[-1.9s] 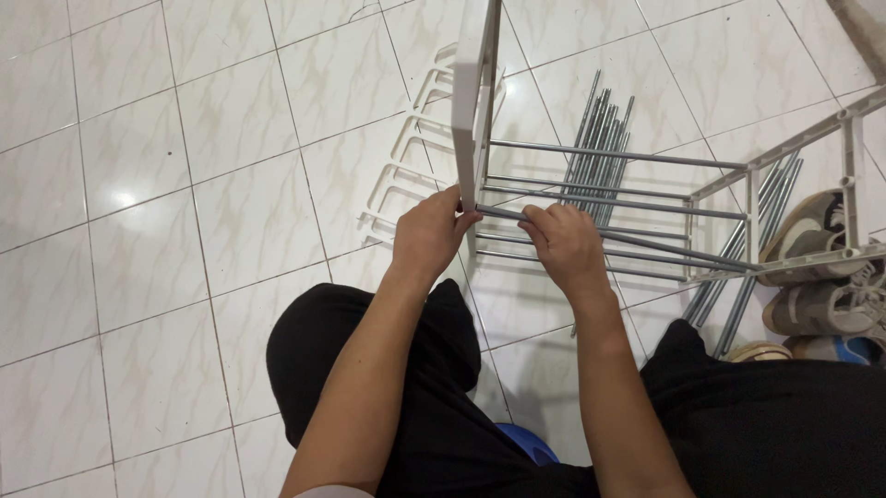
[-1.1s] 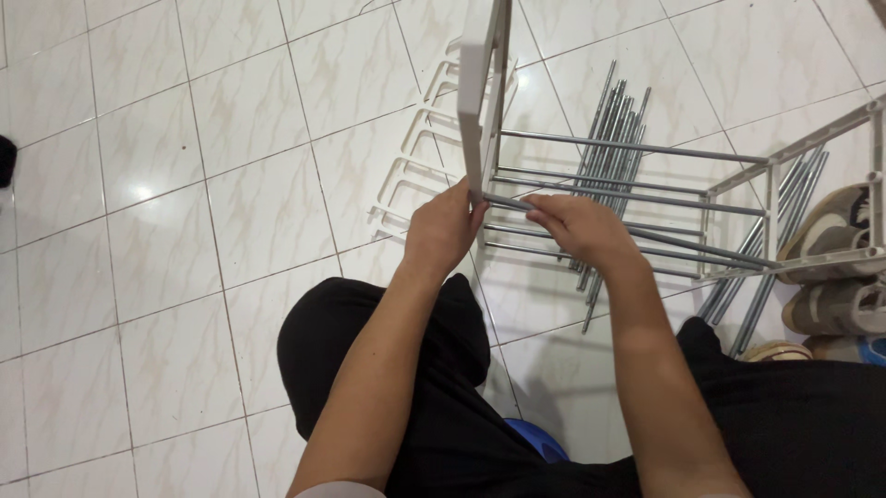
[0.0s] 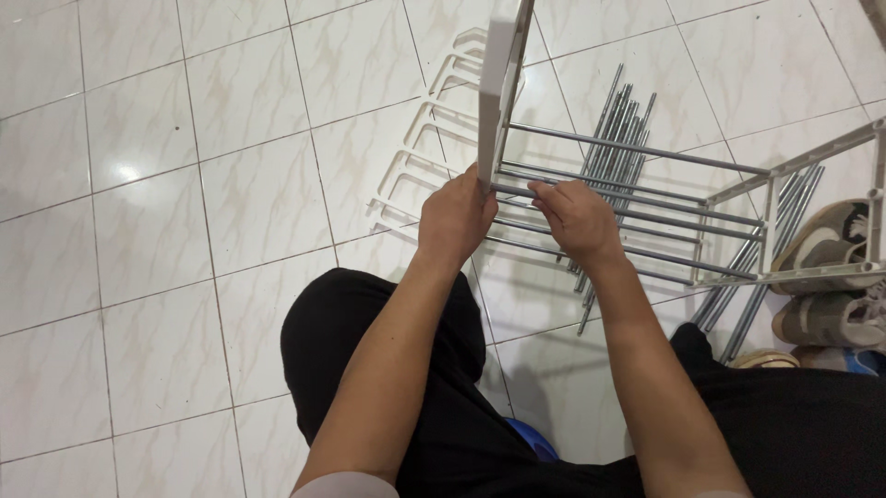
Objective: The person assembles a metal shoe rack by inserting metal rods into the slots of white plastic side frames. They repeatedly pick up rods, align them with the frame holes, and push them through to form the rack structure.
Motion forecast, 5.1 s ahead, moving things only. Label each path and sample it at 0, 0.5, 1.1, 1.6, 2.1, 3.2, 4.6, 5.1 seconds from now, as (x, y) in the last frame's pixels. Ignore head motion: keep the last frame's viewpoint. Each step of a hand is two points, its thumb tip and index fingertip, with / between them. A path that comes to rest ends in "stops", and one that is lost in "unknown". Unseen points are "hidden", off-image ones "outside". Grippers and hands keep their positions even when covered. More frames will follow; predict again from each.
metal rod: (627, 213) (644, 200) (656, 223) (649, 219) (655, 228) (660, 229) stops
right hand: (533, 202)/(532, 186) (536, 198)/(534, 183) (534, 201)/(531, 192) (534, 203)/(539, 186) (523, 189)/(525, 204) (528, 197)/(552, 217) (506, 189)/(515, 197) (504, 182)/(519, 191)

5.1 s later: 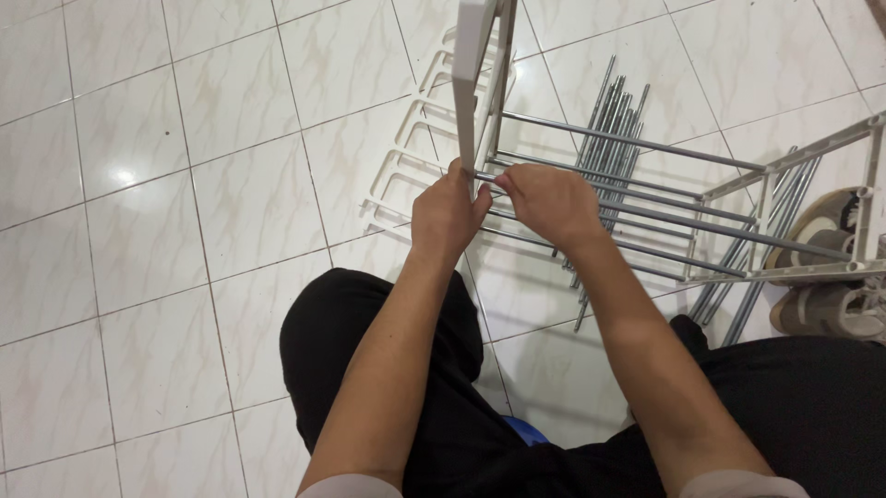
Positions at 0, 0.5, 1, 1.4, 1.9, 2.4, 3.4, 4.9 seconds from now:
right hand: (498, 179)/(514, 188) (501, 188)/(518, 186) (512, 188)/(538, 189) (518, 183)/(535, 205) (512, 194)/(527, 178) (514, 190)/(528, 193) (521, 191)/(544, 195) (506, 197)/(523, 192)

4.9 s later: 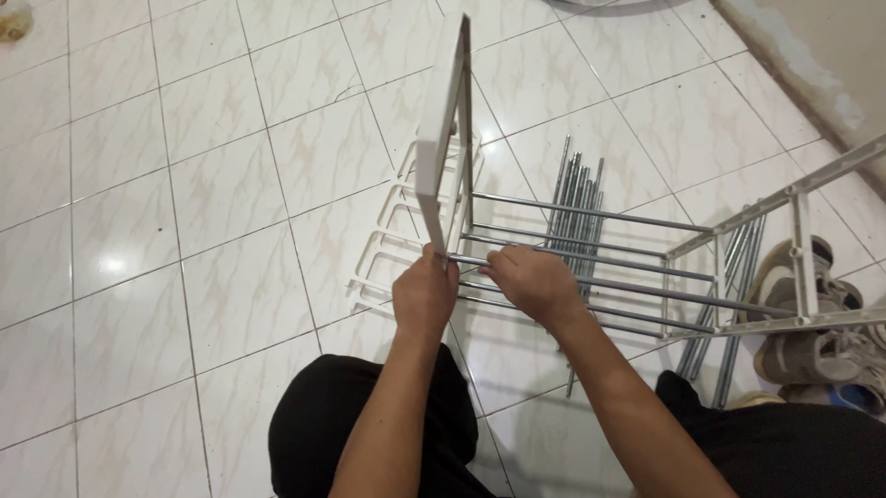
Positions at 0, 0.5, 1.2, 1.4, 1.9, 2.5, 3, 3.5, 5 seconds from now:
partly assembled shoe rack with white side frames: (595, 259) (594, 263) (598, 259) (603, 266) (599, 258) (600, 264) (593, 262) (600, 261) (619, 269)
left hand: (454, 262)/(438, 257) (467, 268)/(443, 258) (465, 268)/(443, 260) (470, 274)/(444, 263) (460, 263)/(440, 262) (476, 275)/(442, 265) (457, 262)/(440, 262) (488, 272)/(445, 263) (488, 257)/(444, 256)
right hand: (479, 272)/(495, 265) (482, 264)/(496, 281) (478, 266)/(491, 274) (480, 265)/(487, 279) (485, 273)/(493, 260) (486, 269)/(490, 281) (487, 274)/(500, 267) (493, 267)/(496, 275) (529, 270)/(545, 253)

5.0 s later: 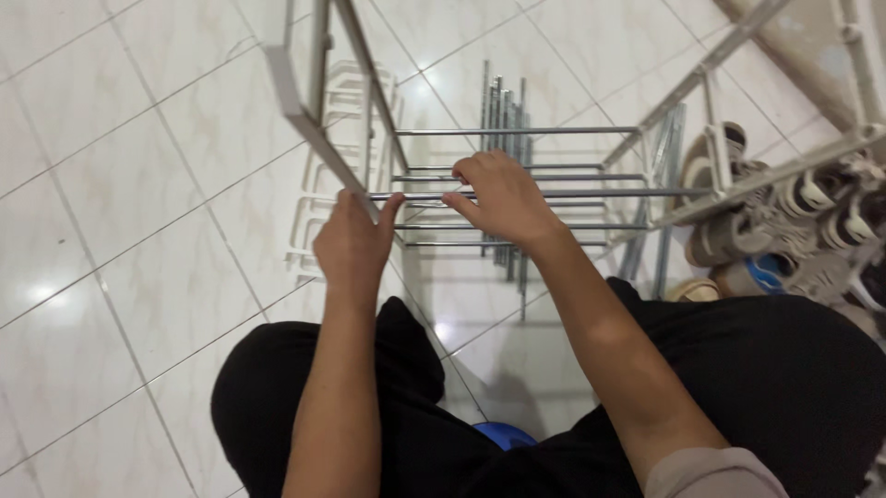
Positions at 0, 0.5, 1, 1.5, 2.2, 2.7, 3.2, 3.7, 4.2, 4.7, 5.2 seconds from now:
metal rod: (540, 194) (526, 190) (525, 187) (524, 203) (509, 217) (512, 215) (514, 213) (514, 215) (529, 207) stops
left hand: (401, 195)/(357, 206) (492, 219)/(458, 221) (616, 215)/(610, 194) (657, 221)/(680, 178) (693, 210)/(665, 204) (699, 208)/(666, 207) (695, 209)/(684, 204) (693, 210)/(682, 199) (658, 208)/(637, 201) (647, 210)/(638, 208) (648, 208)/(640, 207)
right hand: (444, 199)/(457, 178) (537, 204)/(547, 179) (718, 231)/(728, 228) (703, 212)/(727, 189) (713, 206)/(733, 191) (709, 206)/(726, 201) (707, 207)/(724, 195) (702, 207)/(717, 199) (664, 208)/(725, 183) (665, 188)/(709, 181) (676, 189)/(706, 181)

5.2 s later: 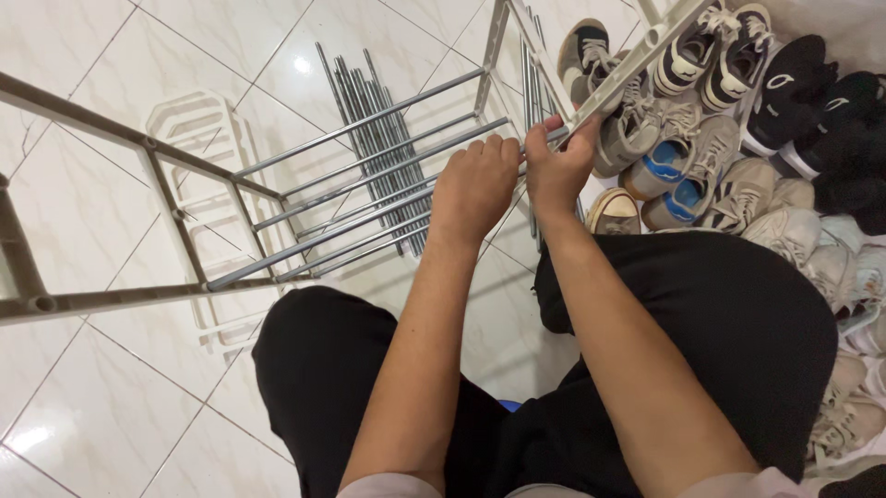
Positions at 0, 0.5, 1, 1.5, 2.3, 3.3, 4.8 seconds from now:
metal rod: (390, 209) (389, 203) (395, 205) (391, 205) (385, 206) (389, 184) (375, 199)
left hand: (514, 159)/(505, 161) (516, 153)/(505, 158) (518, 171)/(488, 158) (516, 164)/(488, 167) (512, 161)/(482, 163) (491, 160)/(478, 129) (459, 275)/(454, 269)
right hand: (540, 126)/(567, 107) (529, 122)/(570, 101) (521, 129)/(571, 102) (524, 131)/(556, 113) (507, 136)/(548, 118) (514, 135)/(561, 103) (524, 244)/(537, 223)

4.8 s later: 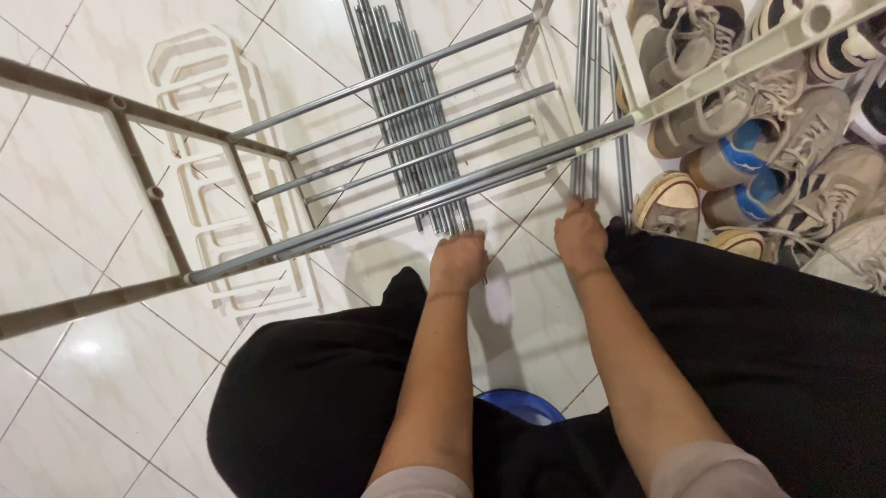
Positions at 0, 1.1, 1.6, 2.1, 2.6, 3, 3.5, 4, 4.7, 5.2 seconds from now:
partly assembled shoe rack with white side frames: (404, 142) (404, 142) (404, 142) (404, 142) (404, 142) (404, 142) (407, 145) (437, 175) (452, 194) (452, 205)
metal rod: (581, 97) (816, 46) outside (304, 146) (395, 178) (473, 194) (416, 173) (531, 285) (445, 179) (467, 180)
left hand: (482, 255)/(476, 246) (521, 241)/(518, 236) (427, 233)/(413, 223) (224, 213)/(132, 167) (202, 231)/(199, 211) (243, 212)/(230, 183) (236, 223)/(181, 189) (257, 226)/(228, 213) (244, 223)/(200, 179) (201, 206)/(203, 174)
right hand: (556, 220)/(573, 197) (779, 89)/(742, 105) (683, 39)/outside (524, 113)/(580, 118) (658, 135)/(678, 118) (341, 233)/(344, 199) (385, 168)/(411, 163) (405, 259)/(437, 257) (302, 194)/(301, 177) (303, 220)/(344, 207)

